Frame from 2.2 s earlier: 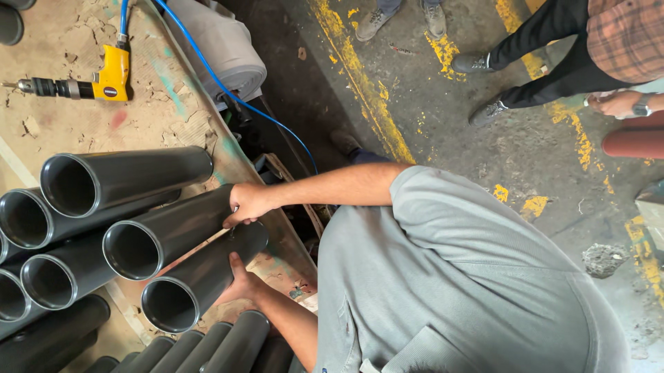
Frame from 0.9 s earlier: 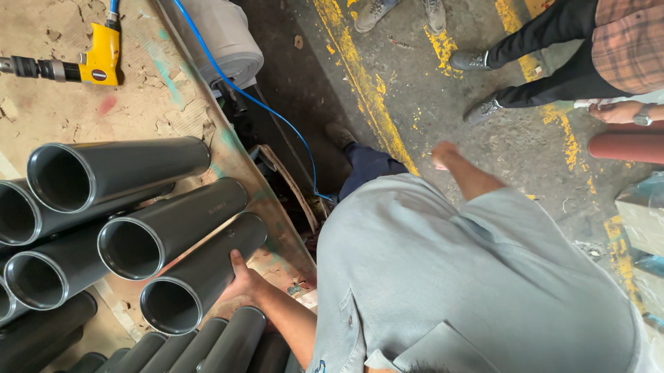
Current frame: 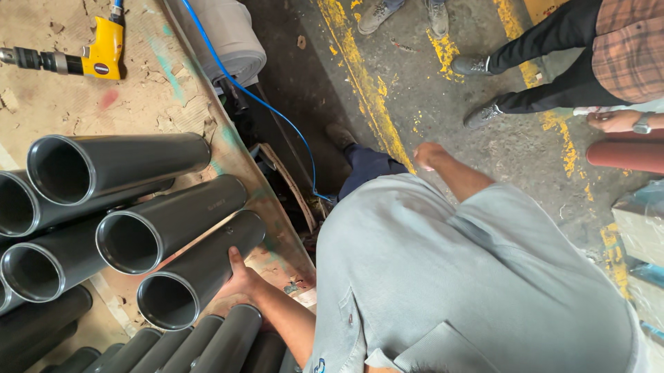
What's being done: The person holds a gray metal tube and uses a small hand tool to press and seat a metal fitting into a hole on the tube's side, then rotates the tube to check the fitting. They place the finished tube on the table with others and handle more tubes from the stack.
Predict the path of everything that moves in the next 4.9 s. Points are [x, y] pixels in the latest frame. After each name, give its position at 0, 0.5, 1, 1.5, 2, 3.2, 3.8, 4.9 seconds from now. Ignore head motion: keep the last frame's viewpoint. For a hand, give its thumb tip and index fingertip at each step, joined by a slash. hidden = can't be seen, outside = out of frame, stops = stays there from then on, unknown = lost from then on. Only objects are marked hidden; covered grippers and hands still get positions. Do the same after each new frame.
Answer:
left hand: [228, 245]/[187, 269] [227, 245]/[185, 275] [228, 243]/[182, 278] [229, 245]/[185, 266] [228, 243]/[180, 279] [227, 244]/[189, 267] [227, 244]/[189, 260] [351, 187]/[302, 130]
right hand: [413, 160]/[405, 152] [400, 152]/[395, 151] [407, 158]/[403, 155] [401, 156]/[397, 154] [407, 158]/[403, 157] [402, 155]/[397, 153] [388, 148]/[387, 145] [341, 136]/[335, 121]

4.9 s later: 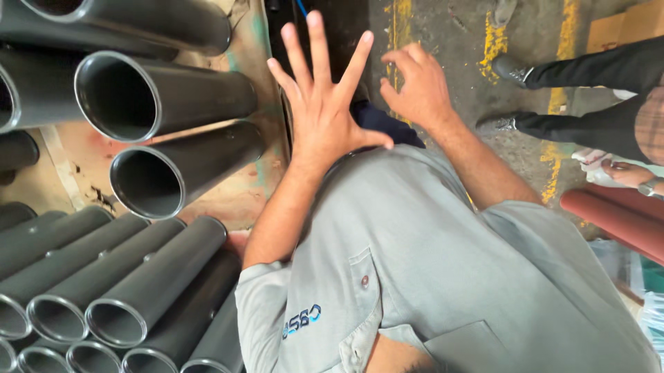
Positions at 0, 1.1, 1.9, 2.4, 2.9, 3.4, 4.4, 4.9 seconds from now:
small thin metal hand tool: [395, 79] [397, 87] [357, 130] [336, 152] [342, 173] [357, 189] hidden hidden
left hand: [378, 142]/[353, 54] [233, 88]/[313, 20] [360, 79]/[378, 80] [338, 122]/[350, 131] [344, 147]/[355, 155] [374, 171]/[375, 176] [388, 201]/[395, 207] [379, 231]/[387, 228]
right hand: [384, 82]/[386, 61] [395, 93]/[390, 78] [352, 110]/[347, 91] [396, 143]/[439, 80] [580, 111]/[505, 71] [473, 172]/[484, 178] [516, 162]/[520, 161] [471, 132]/[468, 129]

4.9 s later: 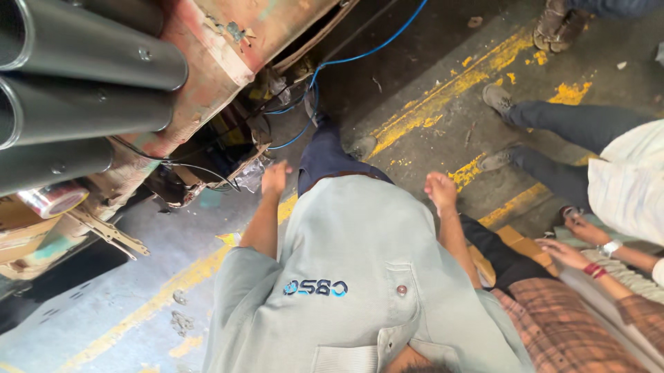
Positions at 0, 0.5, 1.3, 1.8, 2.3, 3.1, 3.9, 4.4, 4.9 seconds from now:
left hand: [288, 152]/[294, 159] [371, 84]/[382, 56] outside outside outside outside outside outside outside
right hand: [421, 163]/[420, 161] [344, 91]/[342, 75] outside outside outside outside outside outside outside

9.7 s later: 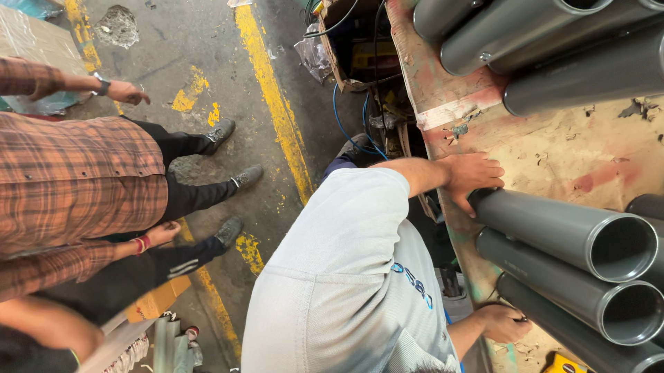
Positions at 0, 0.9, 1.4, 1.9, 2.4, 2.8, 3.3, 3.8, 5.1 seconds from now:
small thin metal hand tool: [521, 319] hidden hidden [520, 324] [521, 324] [525, 325] [531, 334] [529, 334] [566, 334]
left hand: [473, 222]/[510, 187] [482, 227]/[517, 194] [482, 227]/[520, 195] [479, 224]/[516, 188] [477, 224]/[513, 187] [481, 227]/[520, 189] [489, 235]/[518, 203] [486, 241]/[500, 224] [470, 236]/[499, 211]
right hand: [537, 314]/[535, 314] [543, 313]/[551, 316] [544, 324]/[546, 325] [541, 316]/[540, 317] [538, 316]/[541, 319] [541, 318]/[546, 320] [560, 335]/[566, 335] [571, 357]/[580, 360] [278, 289]/[273, 288]

